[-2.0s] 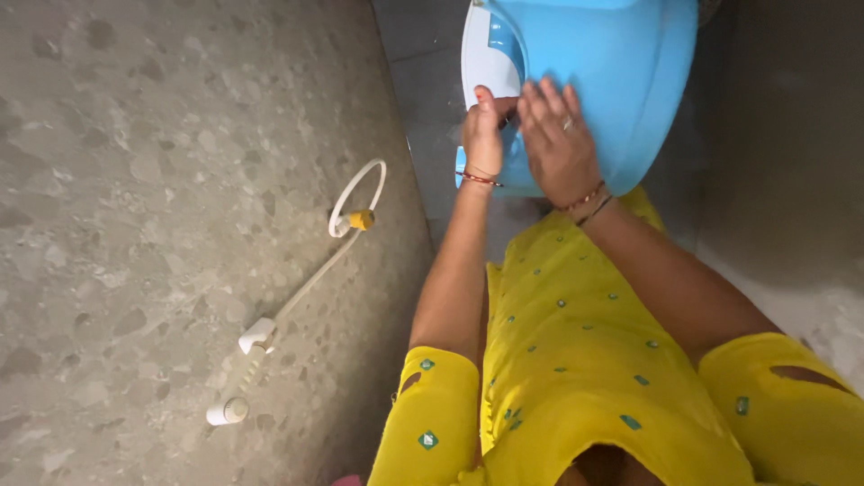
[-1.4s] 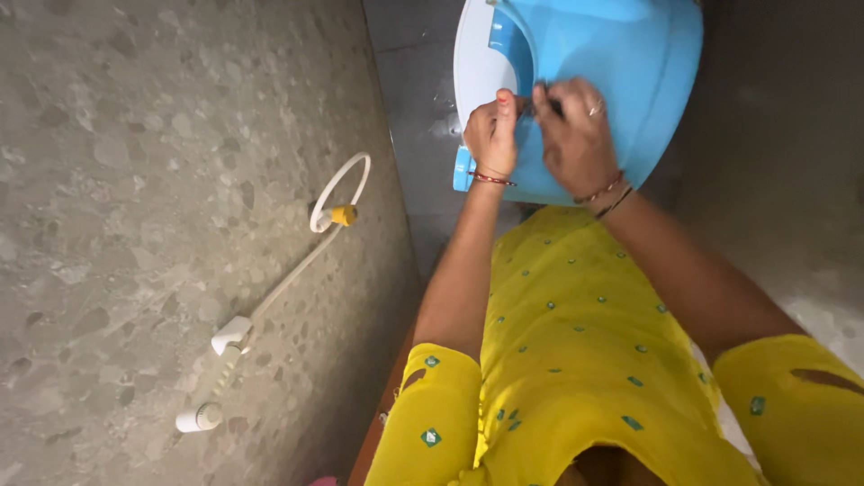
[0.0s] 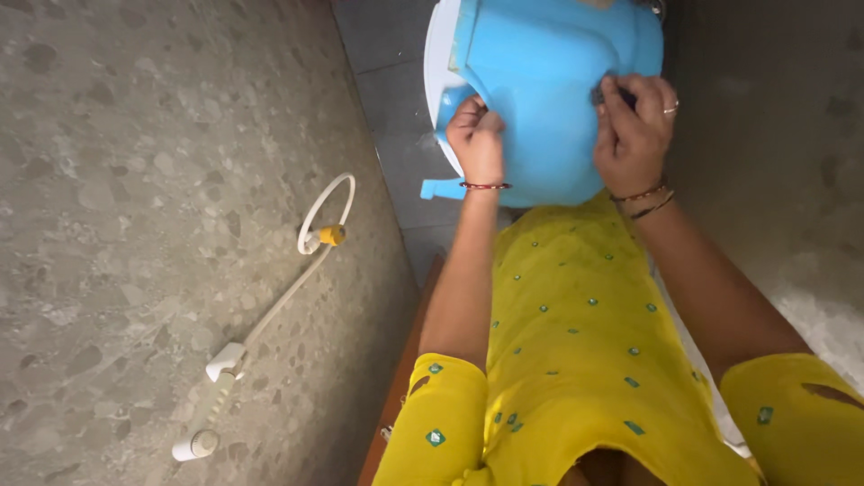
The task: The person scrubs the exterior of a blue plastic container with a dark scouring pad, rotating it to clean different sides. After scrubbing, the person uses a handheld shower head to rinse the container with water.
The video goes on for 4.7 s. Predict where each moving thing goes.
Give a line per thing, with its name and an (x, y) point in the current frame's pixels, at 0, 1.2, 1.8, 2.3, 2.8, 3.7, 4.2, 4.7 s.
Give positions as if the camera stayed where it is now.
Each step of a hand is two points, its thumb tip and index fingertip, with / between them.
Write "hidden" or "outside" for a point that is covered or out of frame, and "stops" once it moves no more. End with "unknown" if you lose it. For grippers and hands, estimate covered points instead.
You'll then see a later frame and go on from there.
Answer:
blue plastic stool-like container: (551, 97) (540, 92) (541, 96) (547, 92) (549, 92) (554, 91) (573, 79) (570, 82)
dark scouring pad: (610, 93) (555, 98) (534, 85) (598, 98) (584, 99) (619, 100) (637, 100) hidden
left hand: (493, 116)/(501, 101) (471, 82)/(490, 110) (484, 76)/(491, 112) (485, 75)/(488, 107) (479, 70)/(489, 96) (490, 49)/(492, 85) (499, 56)/(499, 83) (492, 69)/(493, 97)
right hand: (605, 102)/(602, 78) (567, 119)/(544, 98) (539, 114)/(516, 89) (616, 121)/(594, 105) (583, 116)/(577, 100) (648, 43)/(648, 29) (594, 129)/(650, 85) outside

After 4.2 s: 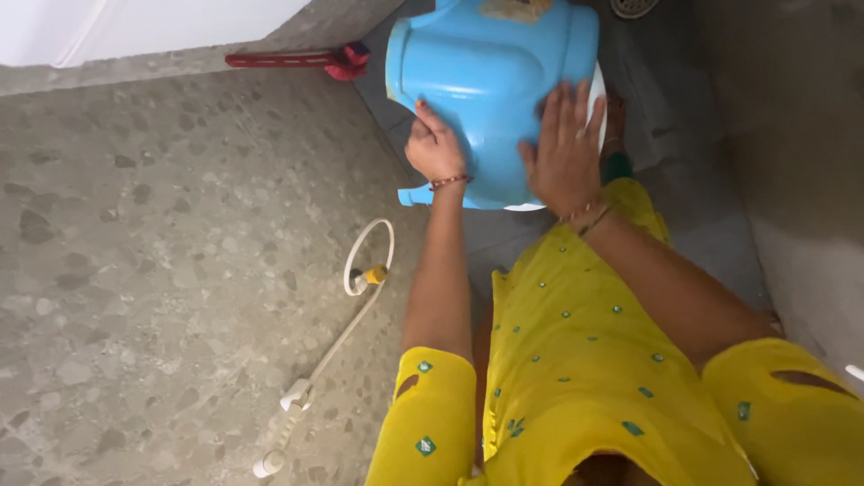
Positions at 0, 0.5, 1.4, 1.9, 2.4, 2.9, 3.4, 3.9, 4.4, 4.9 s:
blue plastic stool-like container: (497, 103) (495, 106) (498, 102) (495, 107) (503, 116) (500, 119) (495, 121) stops
dark scouring pad: (551, 108) hidden hidden hidden hidden (545, 101) (509, 113) (465, 55) (443, 72) (416, 97)
left hand: (421, 103)/(437, 123) (417, 116)/(436, 135) (428, 120)/(443, 145) (418, 122)/(438, 145) (430, 119)/(441, 128) (425, 116)/(445, 139) (425, 116)/(443, 134) (431, 118)/(451, 141) stops
right hand: (522, 141)/(557, 92) (555, 9)/(555, 7) (422, 59)/(417, 46) (512, 73)/(506, 74) (450, 51)/(443, 41) (546, 106)/(544, 95) (504, 122)/(499, 113) (435, 47)/(449, 50) (431, 63)/(417, 57) (434, 109)/(412, 103)

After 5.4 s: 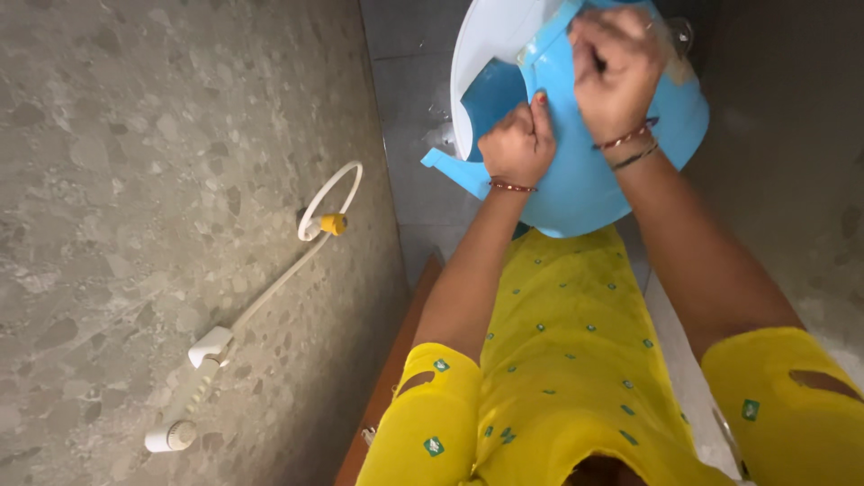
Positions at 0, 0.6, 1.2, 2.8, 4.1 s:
dark scouring pad: (594, 57) (566, 90) (536, 38) (615, 5) (644, 45)
left hand: (541, 91)/(534, 126) (536, 92)/(535, 114) (539, 91)/(537, 115) (537, 99)/(535, 131) (534, 105)/(508, 86)
right hand: (578, 31)/(576, 18) (569, 103)/(557, 92) (536, 59)/(519, 48) (586, 3)/(587, 9) (627, 38)/(640, 27)

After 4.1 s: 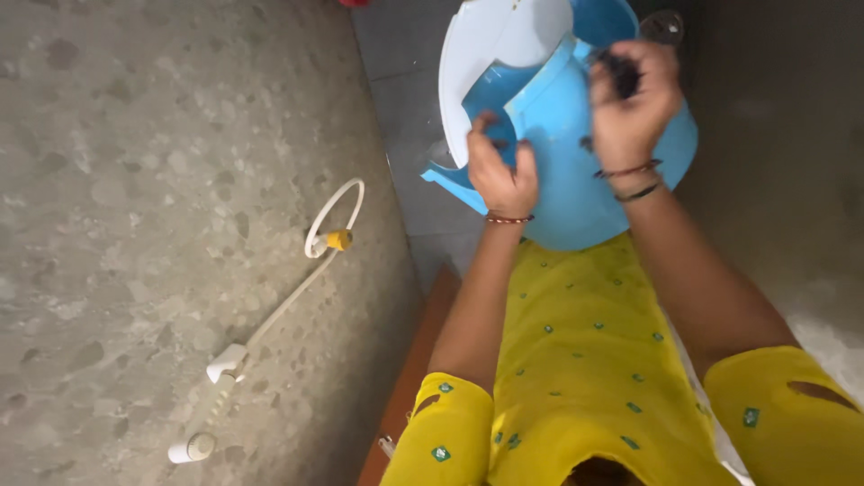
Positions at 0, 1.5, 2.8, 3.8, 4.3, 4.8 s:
blue plastic stool-like container: (574, 128) (628, 92) (625, 104) (635, 124) (644, 122) (631, 127)
dark scouring pad: (620, 73) hidden (572, 129) (604, 149) hidden hidden
left hand: (520, 135)/(494, 119) (498, 98)/(510, 121) (490, 105)/(507, 141) (523, 98)/(500, 141) (553, 61)/(515, 98) (541, 56)/(511, 103)
right hand: (603, 67)/(614, 56) (524, 107)/(521, 97) (580, 145)/(567, 127) (602, 166)/(594, 151) (582, 139)/(572, 113) unknown

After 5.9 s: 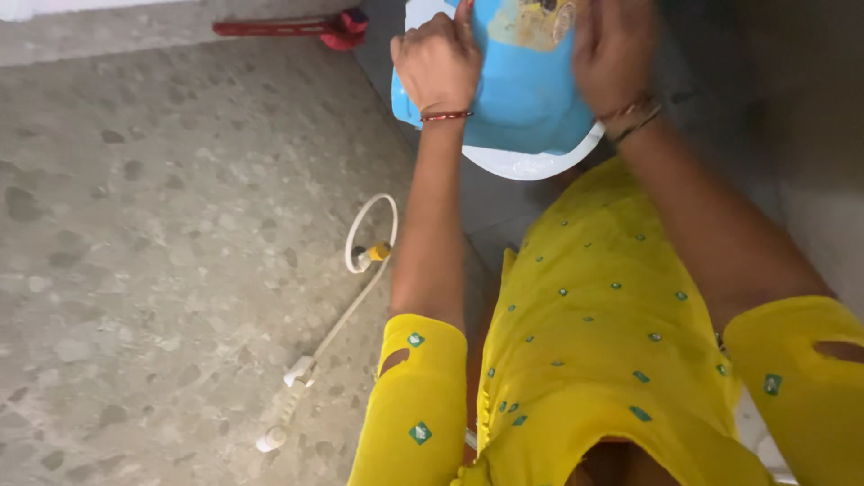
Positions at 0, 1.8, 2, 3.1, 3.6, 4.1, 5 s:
blue plastic stool-like container: (520, 61) (519, 46) (518, 48) (528, 61) (531, 61) (532, 67) (522, 92)
dark scouring pad: hidden hidden (578, 8) hidden hidden hidden (570, 38)
left hand: outside/(452, 40) (445, 27)/(446, 67) (446, 18)/(446, 63) (453, 64)/(453, 98) (455, 71)/(454, 106) (457, 53)/(453, 92) (462, 57)/(470, 89)

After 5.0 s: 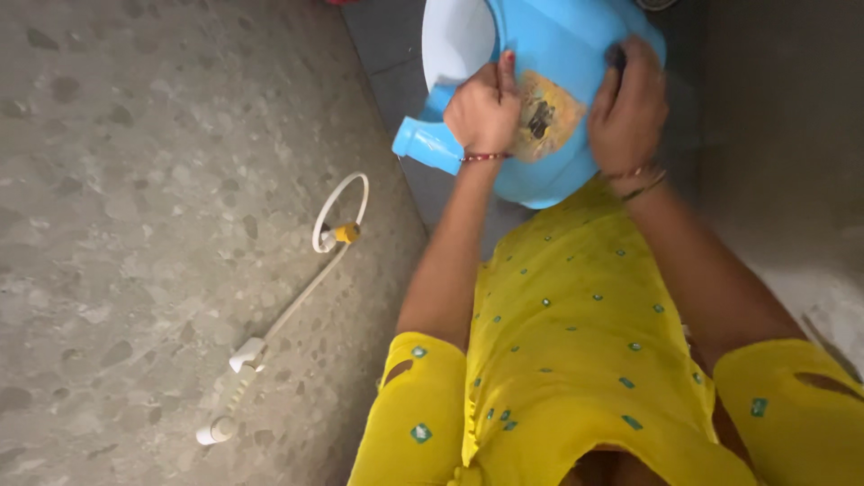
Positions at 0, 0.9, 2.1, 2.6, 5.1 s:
blue plastic stool-like container: (556, 103) (557, 110) (556, 123) (551, 121) (546, 104)
dark scouring pad: (616, 59) (538, 38) hidden (576, 83) (549, 12)
left hand: (507, 54)/(500, 88) (489, 59)/(500, 99) (544, 94)/(510, 123) (514, 86)/(505, 123) (513, 88)/(509, 123)
right hand: (615, 77)/(625, 45) (526, 35)/(526, 27) (541, 27)/(562, 48) (591, 90)/(578, 86) (524, 1)/(540, 13)

